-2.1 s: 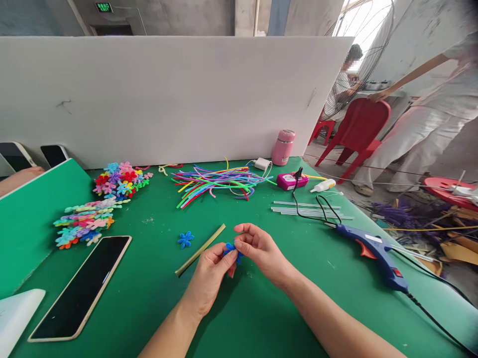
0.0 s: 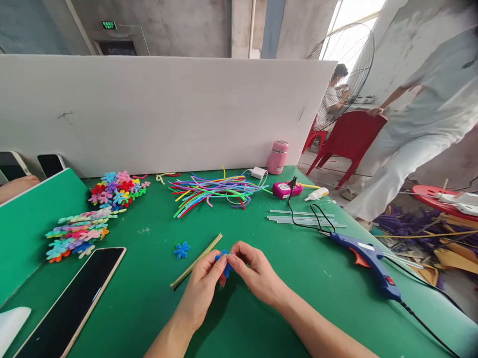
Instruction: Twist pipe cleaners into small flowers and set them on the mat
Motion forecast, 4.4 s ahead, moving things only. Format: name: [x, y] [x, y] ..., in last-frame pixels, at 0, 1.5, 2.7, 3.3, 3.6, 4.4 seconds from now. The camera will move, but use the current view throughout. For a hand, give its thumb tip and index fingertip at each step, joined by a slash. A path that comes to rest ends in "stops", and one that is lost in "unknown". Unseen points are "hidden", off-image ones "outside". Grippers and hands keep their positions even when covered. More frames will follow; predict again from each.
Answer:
left hand: [227, 257]/[225, 270] [228, 260]/[227, 271] [225, 254]/[226, 270] [230, 259]/[231, 266] [228, 257]/[231, 262] [224, 254]/[225, 262]
right hand: [228, 254]/[234, 267] [230, 256]/[233, 271] [234, 245]/[231, 256] [231, 252]/[236, 261] [229, 252]/[234, 263] [234, 243]/[233, 255]

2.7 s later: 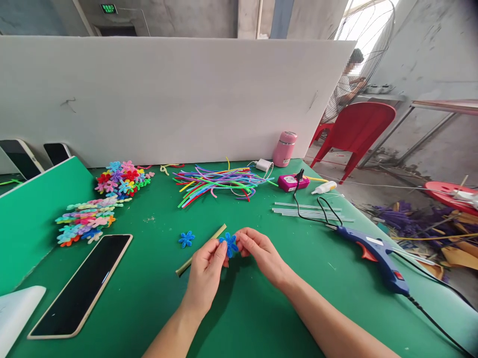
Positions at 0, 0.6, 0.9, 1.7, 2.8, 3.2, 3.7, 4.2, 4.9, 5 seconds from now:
blue pipe cleaner flower: [229, 245] [233, 246] [232, 245] [232, 245] [230, 249] [228, 260] [229, 253] [232, 249] [234, 243] [231, 249]
right hand: [239, 235]/[235, 245] [236, 242]/[240, 250] [233, 241]/[238, 252] [239, 233]/[237, 244] [235, 236]/[240, 255] [232, 248]/[238, 260] [233, 243]/[238, 256] [234, 240]/[238, 251] [238, 236]/[243, 247] [236, 239]/[240, 248]

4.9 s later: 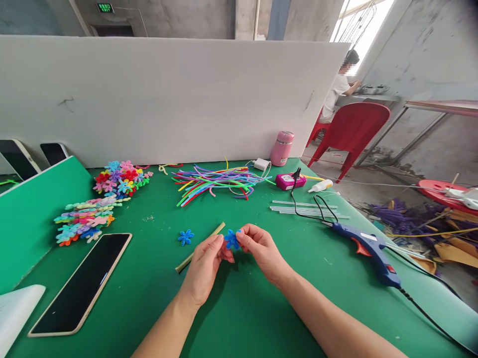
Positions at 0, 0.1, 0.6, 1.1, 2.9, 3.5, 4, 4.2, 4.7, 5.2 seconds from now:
blue pipe cleaner flower: [232, 240] [230, 245] [231, 243] [218, 230] [184, 239] stops
left hand: [225, 235]/[230, 249] [225, 237]/[229, 247] [229, 238]/[232, 248] [215, 231]/[218, 244] [168, 241]/[172, 238] [168, 241]/[173, 239] [168, 241]/[172, 239] [168, 241]/[172, 239] [169, 240]/[173, 238] [184, 209]/[186, 206]
right hand: [237, 232]/[241, 243] [234, 236]/[239, 245] [234, 235]/[238, 245] [241, 226]/[240, 232] unknown

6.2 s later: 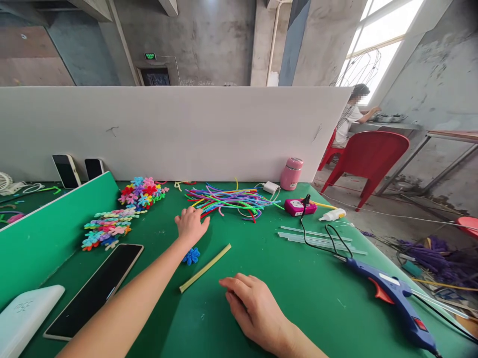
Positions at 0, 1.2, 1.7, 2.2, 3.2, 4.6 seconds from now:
left hand: [208, 217]/[204, 212] [213, 205]/[216, 199] [242, 255]/[248, 246] [243, 257]/[250, 257] stops
right hand: [231, 294]/[218, 287] [226, 291]/[215, 287] [258, 245]/[257, 233] [236, 203]/[231, 194] [229, 204]/[225, 196] [210, 205]/[210, 205]

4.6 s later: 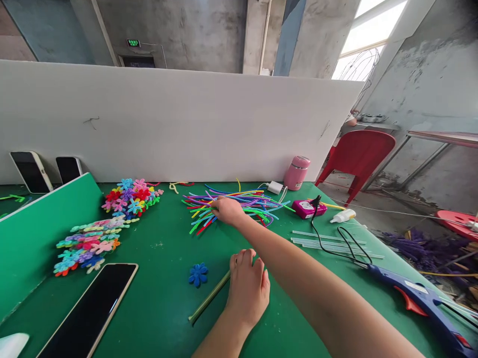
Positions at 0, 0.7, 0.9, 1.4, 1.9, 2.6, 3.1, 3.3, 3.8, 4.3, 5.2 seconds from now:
pair of green pipe cleaners: [223, 212] [227, 198] [241, 172] [279, 131] [286, 113] [269, 248] [265, 278] [267, 280] [271, 281] stops
pair of light blue pipe cleaners: hidden hidden hidden [246, 223] [246, 223] [246, 223] [246, 223] [246, 223] [250, 179] [289, 140] hidden
left hand: [259, 272]/[265, 269] [260, 272]/[265, 269] [261, 271]/[266, 267] [260, 270]/[265, 265] [258, 268]/[263, 253] [255, 260]/[260, 252] [246, 255]/[259, 258] [248, 257]/[261, 264] [252, 259]/[262, 272] [253, 260]/[262, 266] [252, 260]/[261, 266]
right hand: [214, 210]/[214, 209] [222, 193]/[219, 191] [237, 168]/[232, 170] [280, 117]/[269, 121] [280, 111]/[274, 115] [253, 249]/[260, 261] [259, 231]/[253, 226] [250, 229]/[239, 210] [246, 178]/[242, 184] [278, 124]/[272, 132] [234, 210]/[229, 192]

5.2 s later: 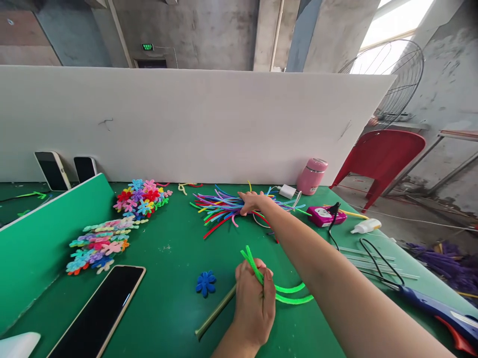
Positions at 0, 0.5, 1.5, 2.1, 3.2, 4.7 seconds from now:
bunch of multicolored pipe cleaners: [245, 206] [246, 179] [242, 204] [242, 203] [240, 200] [233, 181]
left hand: [264, 272]/[274, 279] [266, 272]/[275, 283] [266, 273]/[276, 287] [266, 274]/[276, 290] [266, 273]/[271, 277] [267, 275]/[274, 290]
right hand: [244, 214]/[238, 195] [249, 183]/[247, 177] [243, 223]/[238, 199] [264, 223]/[258, 221] [242, 206]/[232, 192] [226, 187]/[227, 177]

